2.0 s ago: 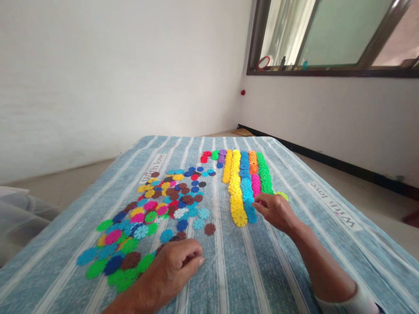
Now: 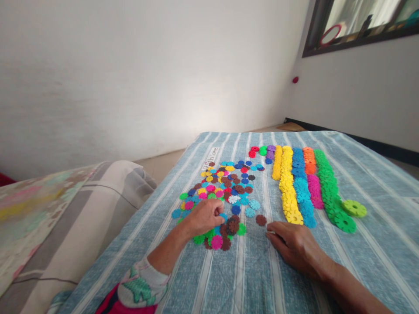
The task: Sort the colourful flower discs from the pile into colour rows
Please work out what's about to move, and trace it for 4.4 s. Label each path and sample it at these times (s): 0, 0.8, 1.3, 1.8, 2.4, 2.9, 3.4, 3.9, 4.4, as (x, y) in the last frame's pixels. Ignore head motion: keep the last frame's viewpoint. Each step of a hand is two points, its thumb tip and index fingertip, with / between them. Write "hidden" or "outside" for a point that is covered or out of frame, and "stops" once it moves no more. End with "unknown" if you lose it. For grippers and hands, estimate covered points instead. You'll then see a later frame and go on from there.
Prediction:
light blue flower disc: (223, 217) (223, 217) (223, 217) (214, 226) (223, 224) (243, 234) (252, 241) stops
left hand: (221, 221)/(218, 218) (208, 223)/(204, 224) (213, 227)/(208, 226) (210, 231)/(208, 226) (220, 228)/(216, 224) (240, 240)/(237, 236) (248, 247)/(245, 243) (247, 245)/(247, 243) (247, 245)/(250, 244)
right hand: (269, 233)/(271, 241) (270, 233)/(271, 241) (270, 233)/(271, 240) (270, 233)/(269, 239) (270, 233)/(270, 239) (267, 234)/(272, 245) (262, 240)/(269, 250) (260, 241)/(269, 255) (257, 245)/(264, 256)

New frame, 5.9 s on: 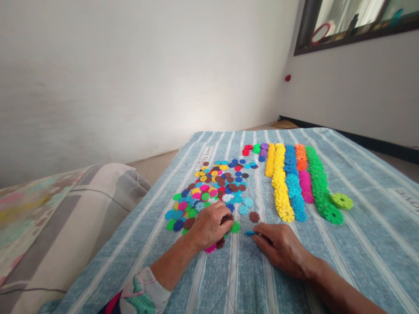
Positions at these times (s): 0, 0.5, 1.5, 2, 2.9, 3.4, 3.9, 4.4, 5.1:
light blue flower disc: (250, 233) (300, 210) (301, 214) (302, 218) stops
left hand: (230, 222)/(230, 223) (229, 218)/(229, 221) (229, 217)/(229, 220) (229, 218)/(230, 223) (203, 200)/(201, 205) (191, 195)/(192, 198) (194, 200)/(194, 202) (198, 204)/(198, 205) (191, 202)/(191, 205)
right hand: (254, 236)/(261, 249) (305, 209)/(314, 220) (305, 207)/(317, 218) (266, 230)/(271, 238) (265, 229)/(269, 237) (266, 229)/(270, 238) stops

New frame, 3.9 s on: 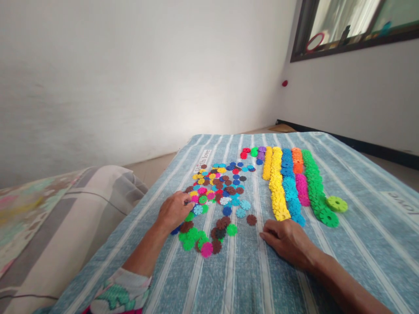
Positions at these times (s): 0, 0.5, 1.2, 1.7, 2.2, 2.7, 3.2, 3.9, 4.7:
dark blue flower disc: (175, 230) (175, 230) (175, 230) (175, 230) (177, 227) (195, 216) (227, 209) stops
left hand: (192, 203)/(192, 205) (196, 207)/(196, 208) (189, 205)/(189, 208) (180, 222)/(180, 222) (172, 235)/(169, 230) (195, 222)/(188, 230) (227, 215)/(219, 219) (228, 214)/(221, 216) (227, 214)/(227, 218)

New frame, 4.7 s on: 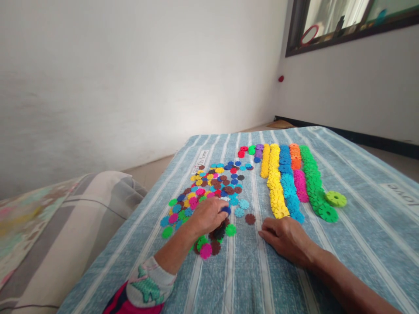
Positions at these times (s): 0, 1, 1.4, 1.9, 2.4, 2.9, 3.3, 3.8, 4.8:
dark blue flower disc: (226, 210) (237, 184) (256, 157) (257, 162) stops
left hand: (226, 215)/(226, 219) (235, 187)/(235, 186) (252, 160)/(255, 159) (250, 157)/(254, 156) (222, 172)/(225, 176) (196, 196)/(198, 202) (192, 222)/(201, 216) (196, 224)/(202, 222) (176, 199)/(178, 197)
right hand: (263, 231)/(268, 239) (259, 230)/(264, 238) (257, 234)/(262, 239) (257, 233)/(262, 238) (259, 233)/(264, 241) (260, 234)/(266, 244) (261, 235)/(267, 247) (261, 236)/(269, 248) (260, 238)/(269, 250)

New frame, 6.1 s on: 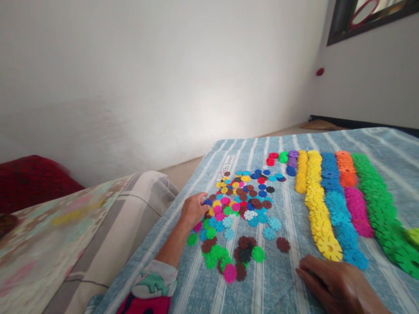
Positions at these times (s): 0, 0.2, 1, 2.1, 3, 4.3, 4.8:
dark blue flower disc: (208, 202) (208, 202) (210, 200) (225, 195) (292, 166) (289, 171) (289, 171)
left hand: (206, 206)/(207, 195) (206, 206)/(207, 194) (207, 204)/(208, 200) (223, 198)/(223, 198) (284, 170)/(288, 169) (276, 181)/(284, 183) (256, 197)/(264, 198)
right hand: (299, 271)/(310, 289) (298, 270)/(308, 288) (298, 269)/(309, 288) (297, 262)/(305, 279) (293, 263)/(299, 270) stops

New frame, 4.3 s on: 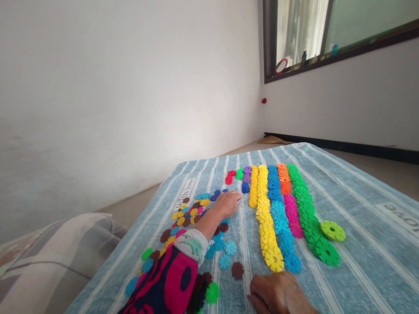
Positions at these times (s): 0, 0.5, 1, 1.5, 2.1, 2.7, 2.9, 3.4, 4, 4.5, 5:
left hand: (236, 203)/(243, 204) (215, 227)/(224, 226) (197, 229)/(204, 228) (208, 246)/(209, 238) (204, 250)/(208, 238) (199, 232)/(203, 240) (200, 235)/(200, 243) (200, 236)/(196, 243) (201, 236)/(195, 242) (201, 237)/(196, 243) (203, 239)/(199, 246)
right hand: (255, 294)/(260, 303) (256, 294)/(261, 306) (256, 296)/(266, 312) (258, 300)/(267, 312) (256, 299)/outside (257, 301)/outside (256, 305)/outside (256, 297)/(266, 311) (258, 298)/(266, 310) (256, 298)/(266, 313) (255, 298)/(265, 313)

